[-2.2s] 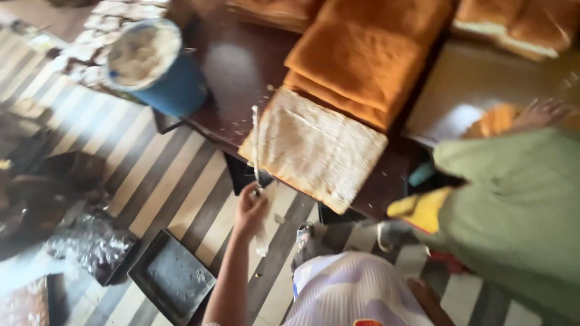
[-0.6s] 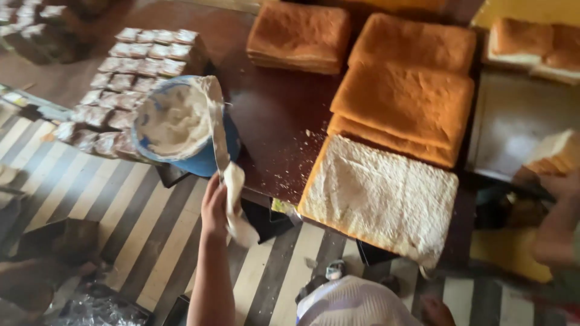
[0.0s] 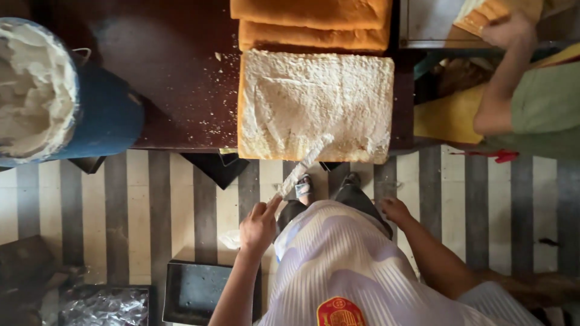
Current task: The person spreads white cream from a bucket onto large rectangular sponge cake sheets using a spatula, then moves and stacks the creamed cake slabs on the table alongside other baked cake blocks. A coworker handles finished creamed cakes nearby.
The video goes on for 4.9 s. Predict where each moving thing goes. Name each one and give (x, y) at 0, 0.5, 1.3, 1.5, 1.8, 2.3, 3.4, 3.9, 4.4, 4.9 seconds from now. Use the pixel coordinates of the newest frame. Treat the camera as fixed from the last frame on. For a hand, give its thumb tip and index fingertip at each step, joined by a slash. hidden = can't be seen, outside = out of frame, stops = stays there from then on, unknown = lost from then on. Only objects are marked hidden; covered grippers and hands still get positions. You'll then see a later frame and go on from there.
long metal spatula with wrapped handle: (296, 174) (258, 187) (249, 192) (269, 197) (237, 200) (222, 149) (264, 111) (269, 157) (322, 191) (356, 198)
left hand: (270, 212)/(279, 197) (251, 235)/(256, 213) (250, 235)/(248, 213) (264, 239)/(266, 218) (238, 241)/(240, 219) (205, 183)/(215, 157) (254, 144)/(256, 131) (259, 199)/(259, 182) (324, 230)/(319, 215) (357, 236)/(352, 221)
right hand: (380, 198)/(381, 197) (390, 195)/(390, 192) (426, 220)/(425, 217) (422, 219)/(420, 217) (402, 210)/(402, 206) (394, 199)/(394, 197) (399, 205)/(398, 204) (389, 192)/(387, 189) (405, 198)/(404, 193) (432, 216)/(430, 214)

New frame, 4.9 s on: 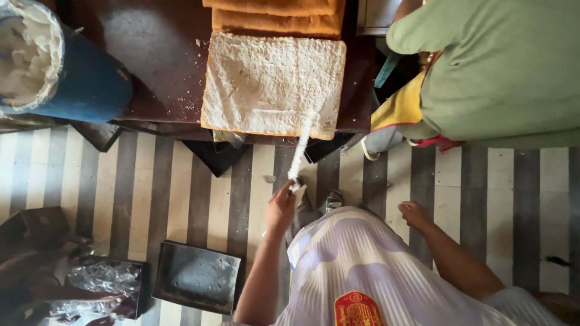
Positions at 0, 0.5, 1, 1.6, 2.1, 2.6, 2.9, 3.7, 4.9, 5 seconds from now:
long metal spatula with wrapped handle: (298, 157) (314, 159) (275, 159) (310, 157) (311, 166) (303, 175) (299, 174) (310, 176) (327, 127) (323, 112)
left hand: (291, 194)/(290, 179) (307, 196)/(307, 180) (260, 197)/(265, 176) (302, 193)/(303, 180) (297, 202)/(300, 189) (285, 211)/(290, 197) (284, 213)/(286, 203) (297, 212)/(297, 201) (324, 162)/(323, 148) (321, 149)/(319, 135)

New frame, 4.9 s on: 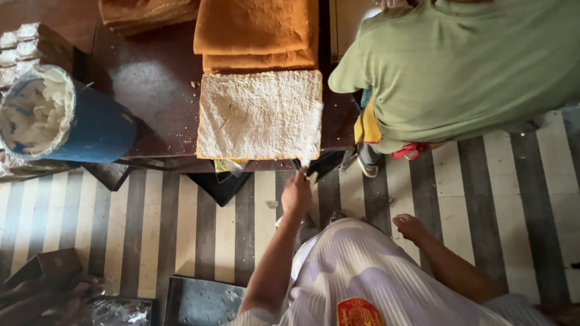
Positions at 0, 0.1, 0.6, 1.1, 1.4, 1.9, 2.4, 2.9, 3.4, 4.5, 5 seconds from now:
long metal spatula with wrapped handle: (308, 148) (303, 135) (301, 123) (269, 155) (311, 160) (217, 170) (204, 133) (172, 66) (175, 69) (234, 104) (210, 112)
left hand: (309, 181)/(307, 168) (304, 169)/(301, 156) (302, 157)/(298, 141) (279, 187)/(275, 175) (306, 195)/(304, 182) (212, 206)/(213, 187) (178, 153)/(191, 139) (160, 86)/(164, 89) (159, 95)/(167, 81) (237, 128)/(237, 120) (209, 139)/(207, 120)
right hand: (392, 218)/(394, 218) (393, 217)/(395, 218) (395, 218)/(397, 218) (393, 219)/(394, 219) (392, 220)/(394, 221) (388, 216)/(389, 216) (347, 189)/(351, 189) (329, 188)/(335, 188) (320, 182)/(326, 185) (353, 186)/(356, 189) (371, 188)/(372, 188)

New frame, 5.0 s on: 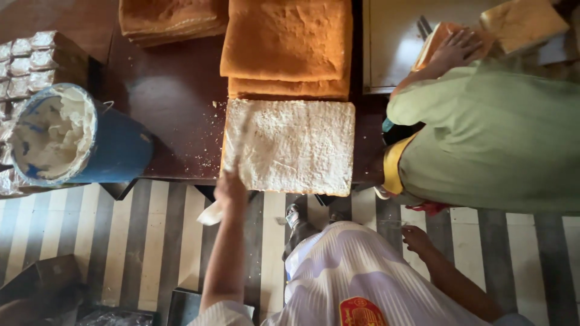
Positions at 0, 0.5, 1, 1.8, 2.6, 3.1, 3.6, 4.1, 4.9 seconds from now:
long metal spatula with wrapped handle: (238, 152) (332, 167) (318, 204) (256, 198) (215, 198) (216, 197) (280, 209) (267, 189) (159, 123)
left hand: (237, 181)/(235, 160) (320, 184)/(319, 172) (294, 234)/(300, 222) (241, 231)/(245, 213) (226, 232)/(220, 220) (227, 228)/(221, 216) (280, 245)/(276, 233) (267, 224)/(263, 213) (174, 167)/(161, 159)
right hand: (401, 229)/(401, 228) (405, 240)/(399, 231) (404, 236)/(404, 236) (402, 225)/(402, 226) (407, 226)/(407, 225) (406, 226)/(407, 224) (400, 230)/(401, 230) (390, 223)/(392, 222) (395, 210)/(395, 207)

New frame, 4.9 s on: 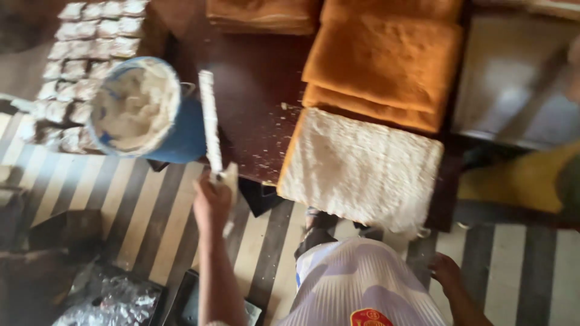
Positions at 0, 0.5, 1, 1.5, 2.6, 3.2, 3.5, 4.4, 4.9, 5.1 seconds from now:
long metal spatula with wrapped handle: (213, 140) (119, 127) hidden hidden (136, 145) stops
large golden sponge cake sheet: (381, 63) (381, 63) (372, 58) (369, 58) (340, 159) (356, 169) (361, 178) (365, 179) (373, 176) (366, 176)
left hand: (219, 187)/(207, 176) (154, 131)/(142, 128) (295, 54)/(286, 50) (307, 43)/(300, 38) (285, 181)/(285, 174) (286, 165)/(280, 157) (290, 151)/(285, 149) (290, 157)/(288, 157) (296, 160)/(296, 155) (293, 166)/(295, 163)
right hand: (431, 257)/(431, 252) (456, 193)/(455, 192) (418, 84)/(436, 80) (430, 51)/(434, 51) (421, 211)/(423, 207) (424, 176)/(438, 170) (418, 160)/(430, 159) (432, 165)/(436, 165) (431, 175)/(438, 170) (428, 173)/(433, 169)

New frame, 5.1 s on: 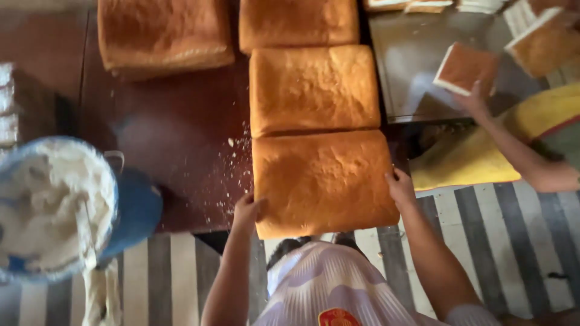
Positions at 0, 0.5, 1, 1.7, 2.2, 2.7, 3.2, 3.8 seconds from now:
large golden sponge cake sheet: (324, 183) (323, 181) (321, 171) (321, 169) (324, 170) (322, 171) (320, 177) (324, 187)
left hand: (263, 198)/(263, 194) (269, 209)/(265, 203) (269, 207)/(263, 199) (263, 198)/(254, 192) (266, 198)/(264, 192) (262, 194)/(260, 193) (242, 175)/(260, 181) (246, 176)/(269, 185)
right hand: (386, 171)/(388, 166) (386, 182)/(387, 183) (381, 184)/(387, 182) (384, 182)/(383, 181) (387, 181)/(381, 180) (387, 179)/(382, 178) (385, 174)/(375, 176) (395, 156)/(374, 164)

